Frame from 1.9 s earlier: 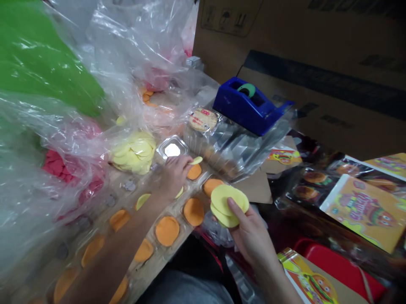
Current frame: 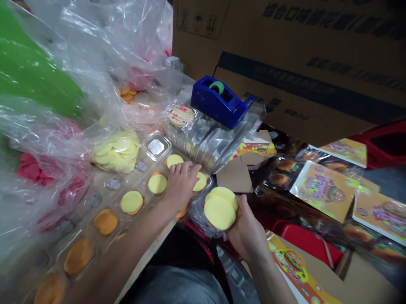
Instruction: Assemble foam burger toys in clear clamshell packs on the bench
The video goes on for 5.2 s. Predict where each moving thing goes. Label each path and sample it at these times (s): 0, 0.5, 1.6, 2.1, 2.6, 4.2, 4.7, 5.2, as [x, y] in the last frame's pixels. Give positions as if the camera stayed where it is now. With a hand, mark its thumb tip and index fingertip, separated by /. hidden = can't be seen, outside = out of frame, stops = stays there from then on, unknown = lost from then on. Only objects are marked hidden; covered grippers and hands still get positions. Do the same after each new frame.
stack of yellow foam discs: [221, 208] [212, 205] [187, 218] [139, 239] [130, 231] hidden hidden hidden
stack of yellow foam discs: hidden hidden hidden hidden hidden hidden [96, 107] [89, 95]
yellow foam disc: hidden [183, 194] [182, 204] stops
left hand: [197, 176]/[199, 172] [180, 199]/[182, 196] [134, 218]/[139, 213] [140, 243]/[133, 223] [115, 248]/[118, 240] unknown
right hand: [236, 192]/[219, 192] [219, 193]/[212, 189] [183, 214]/[186, 191] [141, 230]/[140, 223] [126, 224]/[131, 219] unknown

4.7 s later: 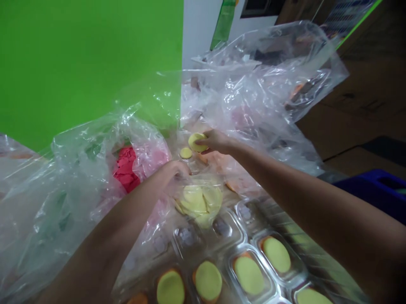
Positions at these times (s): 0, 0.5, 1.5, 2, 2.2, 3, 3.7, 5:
stack of yellow foam discs: [198, 142] [221, 142] [177, 292] outside outside outside outside hidden
yellow foam disc: hidden [185, 164] outside outside outside stops
right hand: [193, 142]/[195, 143] [214, 140]/[214, 138] [170, 294]/[177, 246] outside/[134, 287] outside/[135, 282] outside outside outside

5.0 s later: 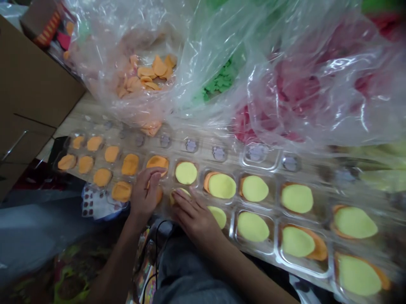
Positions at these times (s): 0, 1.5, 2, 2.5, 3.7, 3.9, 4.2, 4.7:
stack of yellow foam discs: hidden hidden hidden hidden [181, 191] [187, 182] [170, 175] [167, 174]
yellow foam disc: [180, 196] hidden hidden hidden [178, 208] stops
left hand: [159, 173]/[166, 172] outside unknown

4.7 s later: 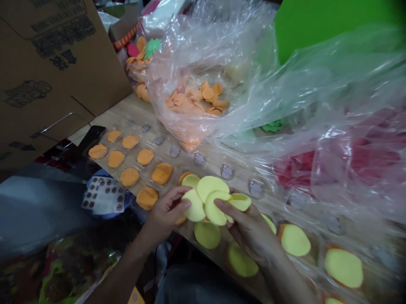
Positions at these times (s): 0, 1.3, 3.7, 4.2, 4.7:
stack of yellow foam discs: [216, 200] [217, 220] hidden hidden hidden
yellow foam disc: [193, 205] [177, 211] stops
left hand: [188, 201]/[191, 190] [170, 184]/[174, 182] unknown
right hand: [218, 198]/[219, 187] [211, 212]/[207, 203] unknown

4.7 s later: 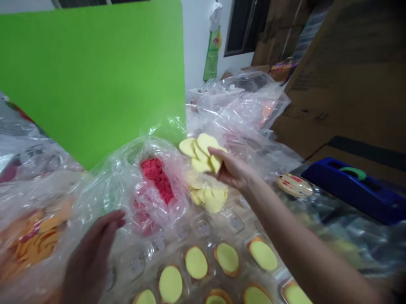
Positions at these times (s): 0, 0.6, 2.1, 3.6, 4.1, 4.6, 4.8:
stack of yellow foam discs: [203, 153] [143, 285] outside outside outside outside outside
left hand: [118, 220]/[120, 212] outside outside outside outside outside outside
right hand: [203, 150]/[198, 149] [135, 285]/[135, 269] outside outside outside outside outside

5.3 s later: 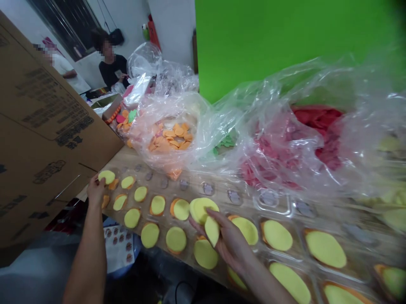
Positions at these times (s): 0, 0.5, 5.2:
yellow foam disc: [106, 177] [108, 186] hidden
left hand: [106, 177]/[105, 175] [124, 177]/[124, 173] [327, 96]/[324, 105]
right hand: [204, 208]/[208, 204] [201, 217]/[200, 206] [400, 113]/[400, 112]

